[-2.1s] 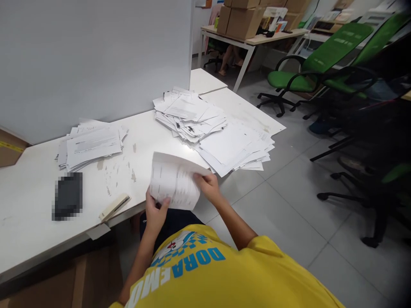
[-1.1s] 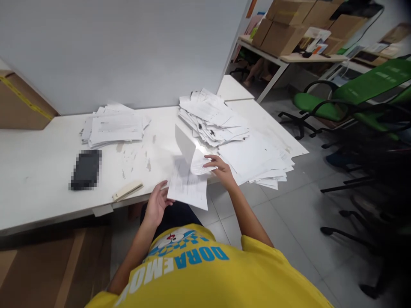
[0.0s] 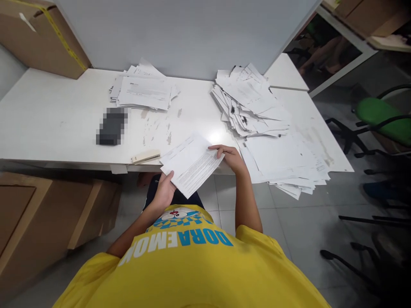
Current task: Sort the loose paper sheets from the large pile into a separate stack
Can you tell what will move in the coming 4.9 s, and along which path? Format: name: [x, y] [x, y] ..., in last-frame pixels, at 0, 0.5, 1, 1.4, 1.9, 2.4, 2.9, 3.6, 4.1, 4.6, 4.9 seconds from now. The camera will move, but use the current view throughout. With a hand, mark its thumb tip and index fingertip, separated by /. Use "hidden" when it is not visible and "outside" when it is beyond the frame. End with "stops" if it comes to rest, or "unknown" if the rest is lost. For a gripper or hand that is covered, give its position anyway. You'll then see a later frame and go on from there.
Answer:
paper sheets with text paragraph: [195, 165] [190, 163] [204, 147] [203, 143] [197, 160] [189, 161] [189, 165] [185, 167] [184, 167] [196, 156] [172, 104]
left hand: [173, 169]/[174, 163] [179, 165]/[175, 163] [185, 151]/[181, 144] [179, 148]/[175, 141] [150, 149]/[149, 144] [151, 155]/[154, 152] [151, 155]/[154, 152] [150, 158]/[153, 152] [154, 161]/[157, 153] [151, 160]/[155, 151] [150, 159]/[153, 152]
right hand: [221, 152]/[219, 157] [216, 161]/[221, 148] [221, 147]/[222, 140] [221, 148]/[219, 143] [218, 159]/[217, 153] [210, 163]/[210, 154] [210, 166]/[209, 156] [207, 165]/[205, 155] [207, 164]/[206, 155] [220, 154]/[221, 143] [194, 112]/[194, 105]

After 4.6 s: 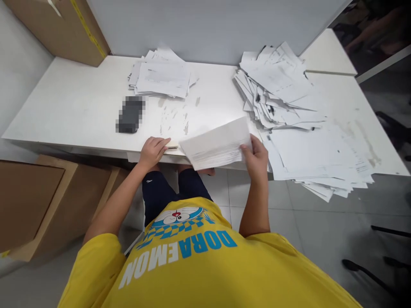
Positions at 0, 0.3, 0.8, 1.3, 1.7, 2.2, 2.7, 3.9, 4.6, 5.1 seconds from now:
paper sheets with text paragraph: [216, 145] [192, 89] [158, 76] stops
printed form sheets: hidden hidden [284, 72] [284, 74] [302, 94] [298, 121] [227, 156] [217, 145] [226, 146] [227, 145]
blank white paper sheet: hidden hidden hidden hidden hidden hidden hidden [312, 152] [297, 158] [316, 167]
left hand: [167, 148]/[170, 140] [166, 147]/[168, 140] [163, 147]/[165, 138] [161, 144]/[162, 136] [161, 143]/[162, 135] [167, 148]/[165, 138] [194, 157]/[200, 158] [202, 163]/[198, 165] [200, 159]/[194, 153] [206, 162]/[215, 153]
right hand: [241, 144]/[242, 133] [214, 99]/[214, 91] [205, 114]/[204, 105] [287, 97]/[283, 91] [323, 125]/[317, 117] [315, 156]/[312, 153] [268, 165]/[256, 171] [308, 168]/[316, 163] [260, 164]/[257, 155] [279, 161]/[276, 153]

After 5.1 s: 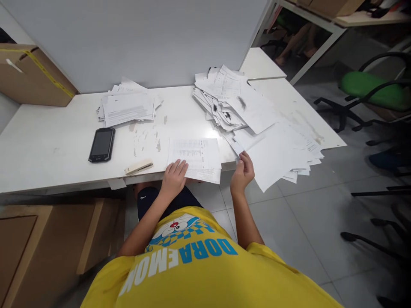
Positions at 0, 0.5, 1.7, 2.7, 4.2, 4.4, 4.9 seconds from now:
printed form sheets: [195, 157] [193, 167] [190, 144] [182, 177] [179, 177] [178, 175] [176, 174]
blank white paper sheet: [270, 160] [262, 147] hidden hidden hidden hidden hidden
left hand: [184, 175]/[190, 165] [184, 179]/[187, 177] [169, 161]/[162, 152] [160, 179]/[157, 175] [150, 184]/[149, 179] [141, 184]/[140, 173] [148, 174]/[151, 161]
right hand: [243, 160]/[239, 154] [223, 161]/[223, 155] [210, 147]/[211, 147] [206, 175]/[207, 160] [204, 173]/[203, 158] [203, 172]/[203, 157] [200, 170]/[201, 157]

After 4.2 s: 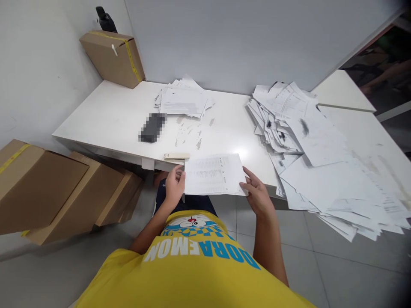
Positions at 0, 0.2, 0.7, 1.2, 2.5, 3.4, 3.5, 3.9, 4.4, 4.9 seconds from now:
printed form sheets: [215, 175] [215, 173] [213, 171] [213, 170] [176, 98] stops
paper sheets with dark smudge: [315, 137] [315, 137] [315, 137] [315, 137] [315, 137] [321, 126] [323, 126] [322, 159] [345, 166] [327, 157]
left hand: [182, 172]/[182, 167] [174, 169]/[176, 158] [182, 163]/[189, 151] [184, 160]/[189, 153] [181, 161]/[186, 151] [184, 158]/[186, 148] stops
right hand: [240, 181]/[241, 167] [240, 179]/[241, 166] [237, 177]/[238, 164] [237, 176]/[238, 164] [218, 119]/[222, 109] [314, 154]/[310, 151] [325, 154]/[316, 152] [333, 184]/[324, 179] [303, 169]/[294, 164] [280, 167]/[285, 166]

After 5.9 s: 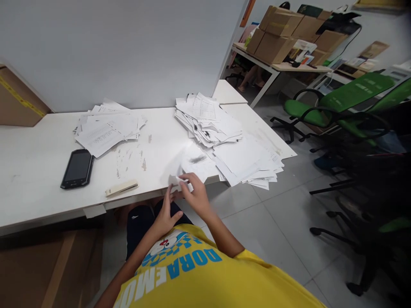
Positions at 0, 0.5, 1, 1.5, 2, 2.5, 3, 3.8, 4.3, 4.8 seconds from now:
cream stapler: [121, 187] [121, 187] [121, 187] [121, 187] [121, 187] [121, 187] [121, 191] [126, 192] stops
paper sheets with dark smudge: [192, 165] [174, 188] [173, 187] [171, 186] [171, 167] [169, 167] [167, 187] [168, 192] [170, 187] [144, 136]
left hand: [179, 209]/[171, 188] [162, 192]/[162, 189] [158, 194]/[157, 190] [157, 192]/[154, 185] [153, 179]/[149, 174] [149, 176]/[144, 172] [122, 199]/[123, 185] [134, 195]/[136, 185] [133, 194]/[136, 185] [131, 198]/[134, 184]
right hand: [181, 182]/[175, 177] [188, 177]/[181, 175] [197, 177]/[194, 173] [190, 179]/[193, 164] [191, 163]/[193, 160] [190, 166]/[191, 162] [186, 187]/[187, 180] [186, 189]/[186, 182] [189, 183]/[187, 178] [150, 144]/[147, 141]

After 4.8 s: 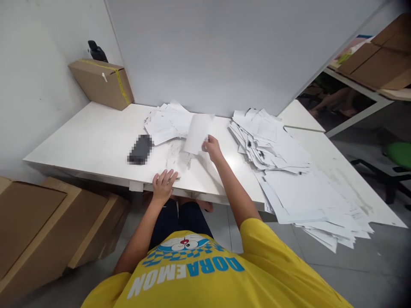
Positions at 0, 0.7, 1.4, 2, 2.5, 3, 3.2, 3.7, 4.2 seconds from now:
cream stapler: [169, 179] [167, 181] [171, 172] stops
paper sheets with dark smudge: [198, 133] [172, 123] [178, 117] stops
bunch of printed paper sheets: hidden hidden [292, 188] [315, 192] [278, 181] [227, 182] [224, 183] [212, 173] [204, 161]
blank white paper sheet: hidden hidden hidden hidden hidden hidden hidden [244, 188] [358, 229]
left hand: [169, 183]/[176, 173] [172, 184]/[179, 177] [172, 179]/[173, 170] [175, 180]/[173, 168] [182, 195]/[184, 182] [211, 197]/[219, 193] [214, 203]/[220, 202] [205, 195]/[210, 194] [189, 172]/[185, 168]
right hand: [201, 142]/[199, 139] [167, 137]/[168, 130] [256, 182]/[267, 172] [316, 208]/[314, 204] [275, 201]/[272, 197] [238, 202]/[252, 196] [234, 200]/[248, 196] [268, 202]/[271, 192] [369, 227]/[345, 206]

